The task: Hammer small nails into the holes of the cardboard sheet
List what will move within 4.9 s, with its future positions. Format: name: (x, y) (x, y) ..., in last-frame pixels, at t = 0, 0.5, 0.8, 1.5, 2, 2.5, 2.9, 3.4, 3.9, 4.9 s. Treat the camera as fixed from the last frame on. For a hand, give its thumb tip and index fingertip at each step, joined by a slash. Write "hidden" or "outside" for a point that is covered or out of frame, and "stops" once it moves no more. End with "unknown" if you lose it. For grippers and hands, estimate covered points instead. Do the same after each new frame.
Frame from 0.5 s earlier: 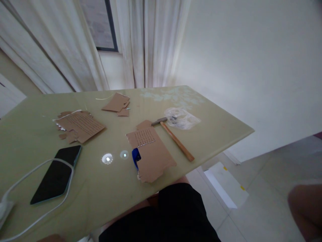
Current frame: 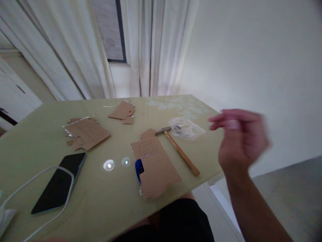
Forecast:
large perforated cardboard sheet: (155, 166) (155, 166) (155, 166) (154, 166) (156, 161) (158, 153) (167, 140) (159, 154) (160, 155) (162, 148)
blue plastic basket: (139, 169) (139, 169) (139, 169) (139, 169) (139, 169) (142, 176) (154, 168) (145, 163) stops

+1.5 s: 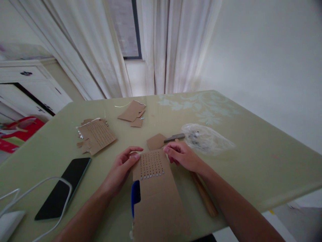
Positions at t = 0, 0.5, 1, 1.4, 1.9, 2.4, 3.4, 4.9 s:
large perforated cardboard sheet: (157, 192) (158, 190) (162, 177) (176, 157) (163, 180) (164, 185) (167, 175) (166, 163)
blue plastic basket: (135, 195) (135, 195) (138, 208) (156, 193) (140, 196) stops
left hand: (141, 154)/(141, 151) (130, 150)/(138, 149) (145, 166)/(149, 158) (148, 172)/(153, 167) (148, 168)/(151, 157) (144, 171)/(150, 173) (135, 165)/(136, 154) (124, 149)/(123, 152)
right hand: (163, 148)/(167, 157) (164, 151)/(167, 158) (171, 141)/(167, 143) (176, 134)/(165, 136) (169, 145)/(164, 144) (168, 164)/(162, 147) (170, 152)/(168, 142) (171, 143)/(170, 138)

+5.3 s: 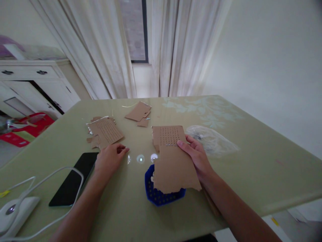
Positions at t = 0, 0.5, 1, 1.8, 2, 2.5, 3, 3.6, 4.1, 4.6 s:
large perforated cardboard sheet: (174, 159) (173, 164) (167, 183) (167, 186) (165, 188) (169, 172) (162, 181) (163, 175) (169, 160) (168, 164)
left hand: (127, 148)/(124, 150) (128, 147)/(126, 144) (153, 169)/(158, 170) (152, 180)/(154, 184) (152, 182)/(151, 189) (144, 160)/(145, 149) (149, 171)/(157, 170) (144, 176)/(152, 176) (123, 148)/(119, 152) (126, 145)/(123, 145)
right hand: (178, 141)/(175, 137) (176, 146)/(173, 140) (174, 166)/(165, 148) (172, 174)/(164, 155) (170, 176)/(163, 157) (174, 155)/(171, 147) (166, 172)/(163, 157) (166, 164)/(164, 155) (176, 144)/(175, 141) (176, 148)/(173, 142)

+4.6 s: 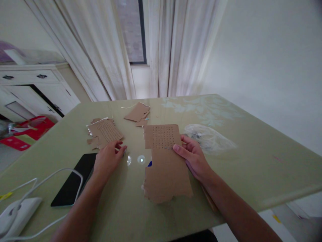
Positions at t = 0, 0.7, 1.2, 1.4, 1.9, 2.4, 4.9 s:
large perforated cardboard sheet: (166, 162) (160, 186) (157, 186) (161, 172) (156, 180) (166, 159) (157, 166)
left hand: (125, 145)/(123, 145) (149, 184)/(147, 185) (148, 176)/(148, 186) (138, 158)/(139, 146) (150, 175)/(157, 177) (122, 145)/(121, 148) (135, 157)/(134, 154)
right hand: (173, 147)/(171, 141) (168, 176)/(164, 164) (165, 172)/(162, 164) (169, 158)/(168, 153) (159, 172)/(161, 165) (174, 145)/(174, 144) (172, 151)/(167, 146)

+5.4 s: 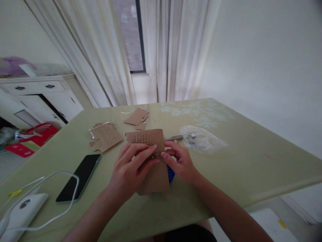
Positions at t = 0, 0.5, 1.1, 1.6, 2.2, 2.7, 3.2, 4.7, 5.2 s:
large perforated cardboard sheet: (151, 163) (153, 165) (162, 155) (159, 166) (160, 169) stops
left hand: (153, 157)/(156, 148) (157, 159)/(164, 162) (129, 145)/(124, 148) (127, 148)/(126, 151) (130, 149)/(127, 151) (130, 144)/(128, 142) (131, 144)/(131, 143) (131, 143)/(129, 148) (131, 143)/(128, 148)
right hand: (161, 154)/(158, 147) (158, 155)/(157, 147) (168, 141)/(167, 141) (165, 150)/(168, 153) (161, 149)/(172, 154) (161, 150)/(174, 155) (163, 145)/(173, 152) (177, 134)/(179, 140) (176, 141)/(178, 143)

